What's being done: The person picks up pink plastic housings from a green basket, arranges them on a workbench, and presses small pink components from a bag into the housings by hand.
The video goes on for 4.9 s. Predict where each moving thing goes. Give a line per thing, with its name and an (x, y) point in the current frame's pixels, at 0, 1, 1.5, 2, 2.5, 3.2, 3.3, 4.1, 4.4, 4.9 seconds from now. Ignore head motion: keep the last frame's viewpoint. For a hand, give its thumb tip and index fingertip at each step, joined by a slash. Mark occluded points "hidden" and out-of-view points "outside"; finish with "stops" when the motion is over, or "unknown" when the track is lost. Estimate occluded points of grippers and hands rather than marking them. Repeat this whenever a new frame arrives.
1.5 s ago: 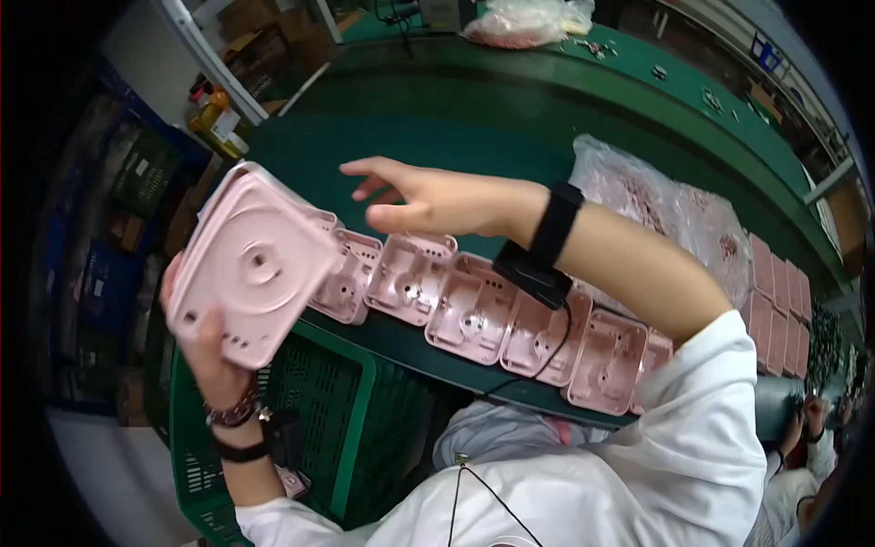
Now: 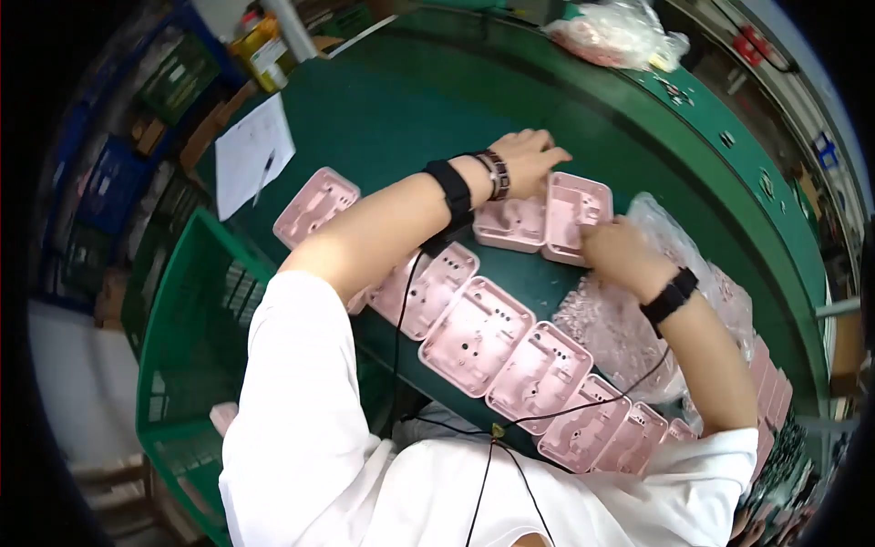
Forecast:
pink plastic housing: (577, 216) (582, 249) stops
pink plastic housing: hidden (206, 432) (206, 432) (206, 432) (206, 432) (206, 432) (206, 432) (211, 430) (212, 430) (163, 367)
pink plastic housing: hidden (211, 421) (208, 424) (205, 419) (219, 402) (229, 450) (224, 454) (215, 435) (218, 432) (194, 419)
pink plastic housing: hidden (249, 421) (243, 416) (225, 419) (239, 406) (222, 394) (218, 414) (223, 411) (226, 412) (213, 387)
large green plastic basket: (205, 376) (215, 433) (218, 425) (225, 411) (218, 376) (293, 353) stops
left hand: (539, 179)/(564, 157) (244, 419)/(227, 417) (228, 414)/(226, 418) (216, 411)/(198, 421) (237, 400)/(221, 388) (233, 462)/(214, 432) (229, 465)/(212, 437) (185, 412)/(182, 394) (226, 424)/(207, 425) (166, 381)/(158, 376)
right hand: (595, 261)/(594, 254) (275, 460)/(289, 438) (272, 455)/(284, 436) (271, 439)/(284, 425) (281, 417)/(292, 403) (234, 441)/(193, 414) (232, 440)/(196, 411) (243, 445)/(221, 424) (242, 442)/(225, 422) (214, 430)/(204, 422)

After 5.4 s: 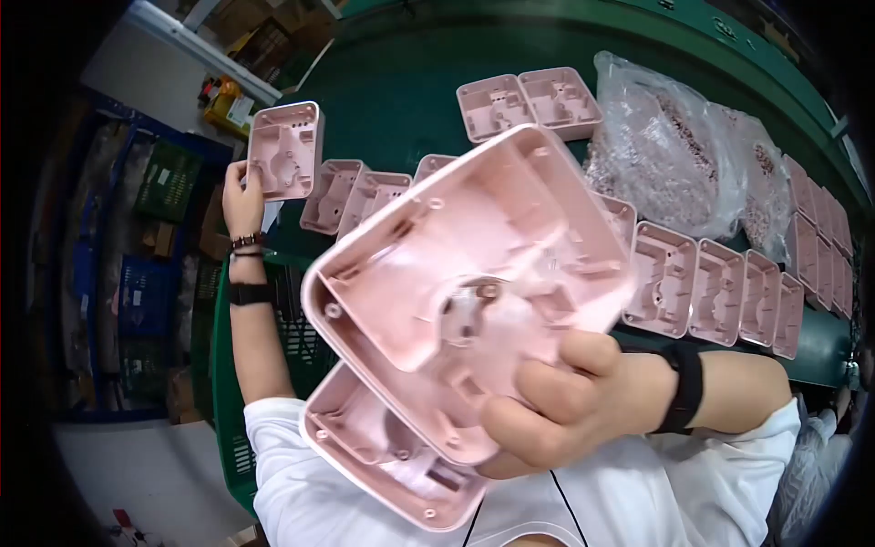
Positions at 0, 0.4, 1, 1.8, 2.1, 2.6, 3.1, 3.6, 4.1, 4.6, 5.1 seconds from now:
pink plastic housing: (494, 107) (494, 107) (512, 110) (504, 118) stops
pink plastic housing: (284, 150) (438, 117) (445, 100) (445, 100) (445, 100) (445, 100) (445, 100) (445, 100) (445, 100) (454, 94) (466, 99)
pink plastic housing: (392, 451) (692, 290) (737, 285) (559, 125) (362, 85) (411, 94) (389, 102) (389, 102) (406, 94) (413, 90) (413, 104)
pink plastic housing: (472, 287) (781, 234) (804, 255) (755, 80) (816, 187) (706, 169) (416, 21) (348, 105) (357, 118) stops
left hand: (252, 164)/(251, 165) (419, 111)/(411, 104) (557, 101)/(536, 69) (541, 66)/(541, 42) (337, 63)/(339, 58) (448, 47)/(439, 32) (386, 16)/(380, 15) (335, 94)/(326, 84) (424, 64)/(388, 62) (456, 80)/(409, 66) outside
right hand: (479, 433)/(477, 420) (759, 247)/(773, 244) (789, 258)/(804, 253) (764, 122)/(763, 114) (828, 231)/(827, 219) (761, 200)/(755, 195) (769, 199)/(764, 181) (820, 277)/(821, 259) (808, 263)/(809, 247) (790, 259)/(793, 241) (796, 330)/(802, 313)

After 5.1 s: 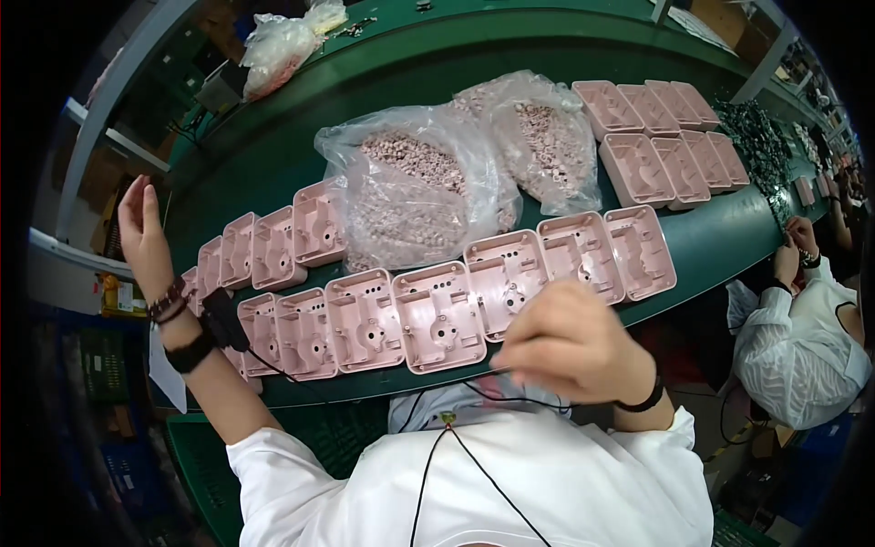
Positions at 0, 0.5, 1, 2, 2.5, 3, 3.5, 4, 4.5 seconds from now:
handful of small pink components: hidden hidden hidden hidden (375, 137) (451, 254) (491, 251) (476, 288) (493, 355)
left hand: (146, 187)/(144, 175) (371, 400)/(367, 390) (362, 477)/(383, 455) (284, 341)/(296, 336) (293, 252)/(313, 236) (420, 264)/(449, 245) (473, 246)/(497, 239) (469, 278)/(490, 273) (524, 356)/(527, 340)
right hand: (516, 380)/(511, 361) outside/(519, 536) (374, 522)/(382, 501) (417, 172)/(420, 160) (372, 143)/(375, 133) (442, 307)/(437, 288) (489, 290)/(482, 276) (491, 313)/(490, 305) (529, 358)/(532, 342)

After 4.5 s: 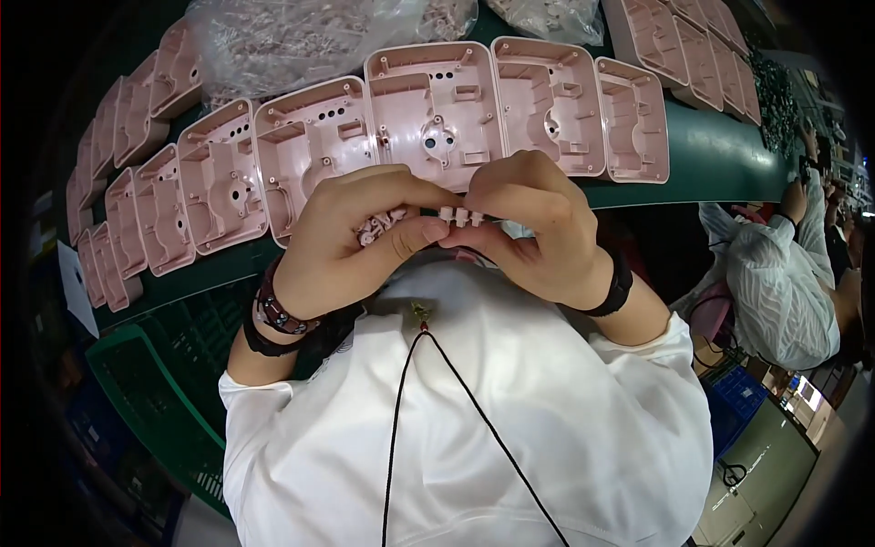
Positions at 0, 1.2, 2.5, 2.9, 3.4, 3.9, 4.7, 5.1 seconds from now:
handful of small pink components: (380, 226) (472, 173) (298, 63) (308, 65) (269, 94) (398, 81) (316, 154) hidden
small pink button strip: (461, 216) (523, 151) (636, 84) (636, 86) (639, 81) hidden hidden hidden
small pink button strip: hidden hidden hidden hidden hidden hidden (366, 105) (485, 75)
left hand: (441, 232)/(449, 201) (506, 181)/(510, 154) (317, 47)/(326, 68) (330, 47)/(335, 69) (290, 75)/(301, 92) (445, 69)/(436, 75) (292, 71)/(378, 90) (288, 100)/(327, 125)
right hand: (451, 235)/(459, 209) (563, 175)/(552, 146) (649, 99)/(648, 84) (648, 93)/(648, 86) (665, 99)/(659, 85) (556, 43)/(542, 6) (398, 115)/(379, 94) (488, 99)/(500, 78)

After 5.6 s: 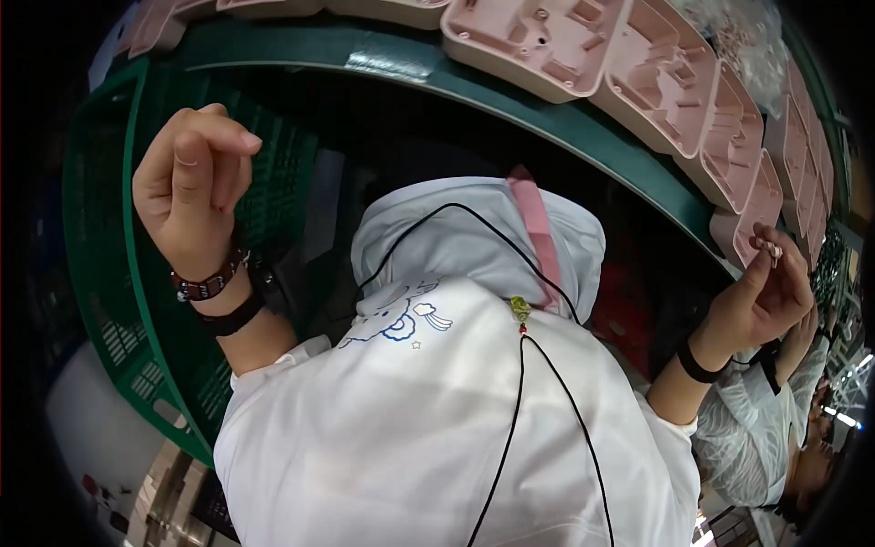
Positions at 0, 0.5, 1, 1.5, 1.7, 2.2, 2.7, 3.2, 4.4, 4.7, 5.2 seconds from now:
handful of small pink components: hidden hidden hidden (641, 184) (665, 136) (704, 20) hidden outside outside outside outside
small pink button strip: (767, 248) (665, 288) (795, 297) (827, 271) (820, 224) (778, 83) (778, 169) (781, 94) hidden hidden hidden
left hand: (161, 161)/(242, 131) (458, 157)/(453, 149) (564, 27)/(596, 38) (659, 207)/(632, 215) (797, 232)/(775, 222) (753, 97)/(749, 64) unknown
right hand: (761, 252)/(780, 256) (673, 281)/(689, 282) (783, 294)/(808, 293) (825, 278)/(835, 271) (836, 248)/(853, 254) (800, 109)/(809, 86) (770, 173)/(785, 173) (791, 115)/(801, 110) outside outside outside

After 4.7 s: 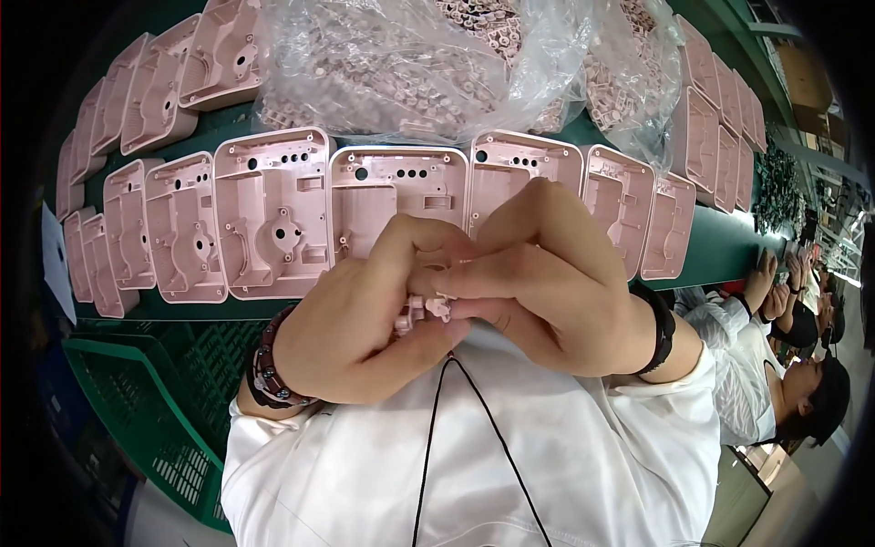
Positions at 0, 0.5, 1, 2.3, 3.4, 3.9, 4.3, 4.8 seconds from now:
handful of small pink components: (407, 317) (395, 305) hidden (365, 297) (273, 296) (246, 302) (232, 323) (214, 353)
small pink button strip: (437, 306) (453, 293) (470, 288) hidden hidden hidden hidden hidden
small pink button strip: hidden hidden hidden (358, 283) (356, 258) (376, 196) (390, 159) hidden
small pink button strip: hidden hidden hidden hidden hidden (224, 267) (225, 298) (216, 308)
left hand: (449, 314)/(456, 249) (461, 323)/(438, 295) (474, 303)/(460, 287) (389, 285)/(362, 202) (312, 311)/(288, 264) (222, 273)/(224, 242) (206, 333)/(225, 280) (171, 329)/(231, 298)
right hand: (466, 313)/(444, 279) (482, 309)/(476, 284) (488, 300)/(492, 276) (407, 306)/(389, 270) (387, 263)/(387, 253) (406, 173)/(415, 172) (431, 166)/(421, 159) (253, 328)/(228, 312)

